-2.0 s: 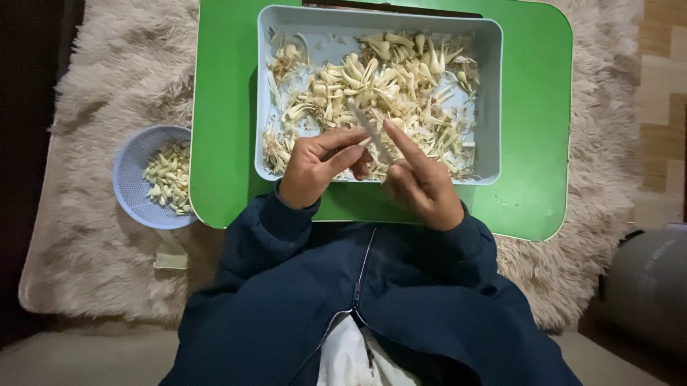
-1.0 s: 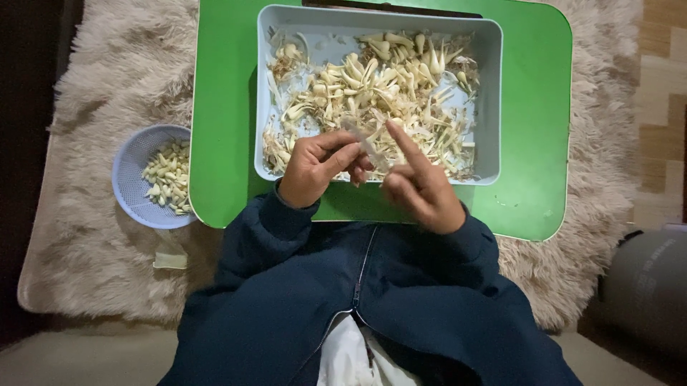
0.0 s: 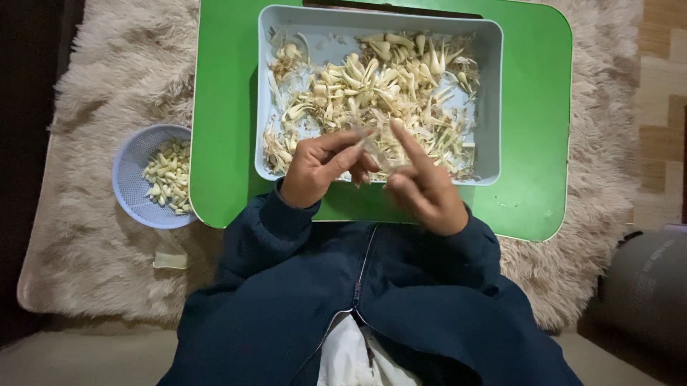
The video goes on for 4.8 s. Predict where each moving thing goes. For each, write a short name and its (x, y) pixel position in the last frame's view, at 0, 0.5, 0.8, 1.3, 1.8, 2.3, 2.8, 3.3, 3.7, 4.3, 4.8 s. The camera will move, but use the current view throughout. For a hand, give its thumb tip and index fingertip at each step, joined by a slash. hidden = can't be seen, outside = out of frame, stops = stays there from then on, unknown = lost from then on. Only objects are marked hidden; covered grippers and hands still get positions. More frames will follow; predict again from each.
yellow-handled knife: (388, 166) (383, 215) (365, 211) (351, 206) (361, 217) (322, 212) (419, 149) (436, 131) (412, 161) (391, 169) (376, 164)
small pale scallion bulb: (364, 142) (324, 203) (324, 202) (322, 203) (225, 203) hidden hidden hidden hidden hidden hidden
small pale scallion bulb: hidden hidden hidden hidden hidden hidden hidden hidden (362, 99) (375, 126) (379, 125)
left hand: (355, 149)/(370, 131) (328, 213)/(324, 195) (326, 209)/(323, 210) (325, 209)/(319, 216) (229, 202)/(224, 201) (213, 162)/(198, 156) (299, 101)/(302, 99) (325, 70)/(317, 75) (341, 100)/(338, 104) (347, 145)/(345, 147) (357, 152)/(345, 156)
right hand: (399, 177)/(396, 125) (394, 230)/(388, 194) (383, 219)/(381, 215) (373, 219)/(361, 207) (369, 222)/(366, 204) (344, 201)/(348, 199) (412, 152)/(413, 134) (420, 146)/(407, 119) (406, 154)/(408, 108) (388, 175)/(412, 115) (381, 179)/(403, 118)

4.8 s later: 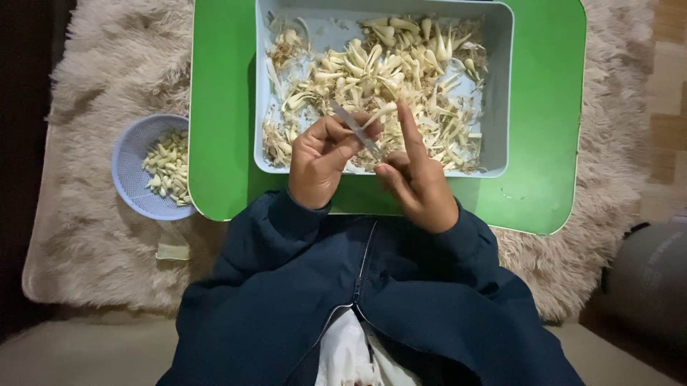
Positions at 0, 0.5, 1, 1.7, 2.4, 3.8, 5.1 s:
yellow-handled knife: (378, 153) (378, 150) (408, 148) (434, 126) (420, 129) (452, 140) (416, 149)
left hand: (359, 141)/(347, 146) (361, 135)/(348, 141) (356, 125)/(353, 135) (379, 122)/(376, 117) (384, 122)/(381, 103) (374, 121)/(376, 104) (382, 134)/(378, 123)
right hand: (383, 169)/(406, 105) (385, 164)/(412, 99) (405, 152)/(412, 97) (442, 135)/(438, 96) (430, 138)/(420, 102) (446, 138)/(463, 88) (410, 152)/(412, 103)

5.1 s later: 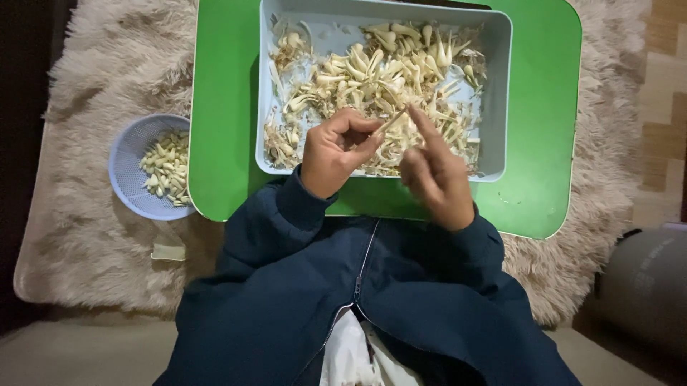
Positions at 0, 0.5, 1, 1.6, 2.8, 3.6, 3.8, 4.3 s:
yellow-handled knife: (414, 152) (417, 146) (400, 151) (394, 154) (389, 155) (393, 144) (419, 138) (421, 141)
small pale scallion bulb: (386, 124) (378, 127) (371, 124) (375, 130) (376, 132) (376, 126) (376, 124) (382, 128)
left hand: (381, 138)/(378, 127) (372, 135)/(381, 114) (357, 128)/(376, 114) (372, 137)/(385, 121) (376, 148)/(383, 125) (375, 138)/(378, 119) (376, 137)/(376, 118) (382, 145)/(382, 125)
right hand: (408, 155)/(411, 108) (423, 152)/(420, 101) (403, 162)/(398, 115) (404, 169)/(411, 110) (398, 169)/(404, 115) (397, 153)/(396, 114) (419, 149)/(425, 105) (415, 150)/(418, 105)

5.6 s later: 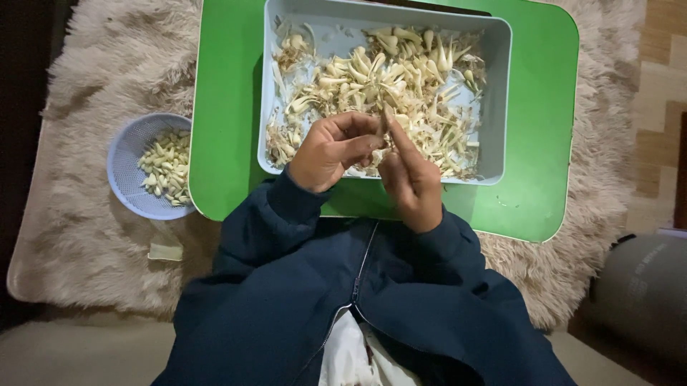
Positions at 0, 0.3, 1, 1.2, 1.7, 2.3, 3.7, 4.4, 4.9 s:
yellow-handled knife: (391, 146) (408, 143) (389, 144) (390, 146) (404, 148) (391, 149) (395, 149) (422, 138) (397, 151)
left hand: (375, 141)/(377, 126) (373, 136)/(376, 123) (370, 137)/(375, 123) (373, 138)/(377, 122) (377, 133)/(377, 118) (380, 140)/(379, 123) (379, 130)/(380, 116) (371, 127)/(372, 115) (376, 134)/(382, 118)
right hand: (395, 157)/(394, 118) (416, 155)/(410, 116) (393, 157)/(390, 118) (401, 151)/(391, 114) (414, 150)/(405, 104) (400, 155)/(395, 115) (404, 150)/(397, 105) (429, 141)/(419, 94) (406, 153)/(394, 110)

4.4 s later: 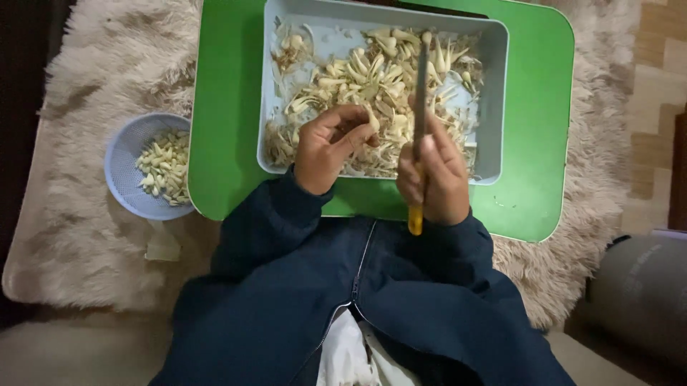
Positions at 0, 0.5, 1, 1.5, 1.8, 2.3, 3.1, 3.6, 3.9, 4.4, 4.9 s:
yellow-handled knife: (419, 139) (394, 152) (398, 149) (402, 155) (395, 154) (388, 155) (435, 137) (413, 149) (384, 157) (388, 157) (414, 146)
small pale scallion bulb: (372, 120) (378, 126) (380, 127) (379, 121) (381, 127) (368, 120) (345, 103) (359, 112) (366, 119) stops
left hand: (368, 128)/(369, 117) (373, 135)/(379, 120) (370, 139)/(377, 127) (366, 133)/(377, 122) (369, 138)/(379, 127) (360, 129)/(365, 122) (336, 104)/(342, 96) (352, 115)/(355, 108) (359, 122)/(358, 114) (364, 123)/(364, 118) (360, 122)/(364, 115)
right hand: (427, 143)/(416, 96) (403, 155)/(392, 111) (402, 158)/(396, 119) (414, 157)/(395, 117) (403, 158)/(395, 117) (397, 161)/(389, 123) (444, 138)/(426, 122) (414, 148)/(408, 106) (388, 165)/(381, 118) (394, 161)/(380, 124) (418, 145)/(402, 120)

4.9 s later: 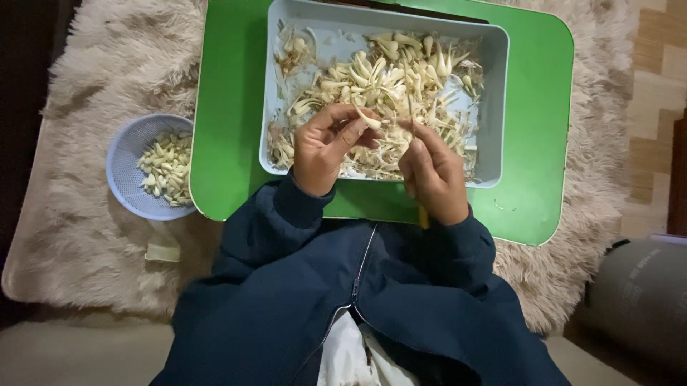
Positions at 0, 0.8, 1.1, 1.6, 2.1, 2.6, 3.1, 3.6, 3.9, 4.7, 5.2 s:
yellow-handled knife: (415, 145) (401, 154) (396, 157) (395, 158) (393, 164) (401, 161) (393, 166) (410, 156) (440, 151) (391, 161) (401, 151)
small pale scallion bulb: (369, 121) (375, 124) (376, 125) (375, 125) (371, 130) (375, 134) (373, 134) (382, 142) (380, 134) (379, 132) (373, 123)
left hand: (362, 120)/(366, 114) (373, 128)/(369, 116) (372, 133)/(369, 118) (375, 135)/(376, 122) (377, 136)/(370, 127) (378, 143)/(373, 132) (376, 142)/(369, 135) (380, 150)/(377, 138) (380, 144)/(374, 130) (375, 142)/(379, 130) (377, 131)/(374, 123)
right hand: (420, 144)/(404, 119) (408, 164)/(396, 119) (401, 167)/(385, 128) (404, 168)/(387, 133) (402, 174)/(383, 130) (414, 175)/(394, 140) (405, 182)/(386, 135) (416, 164)/(411, 128) (443, 149)/(428, 126) (399, 173)/(395, 122) (404, 161)/(404, 118)

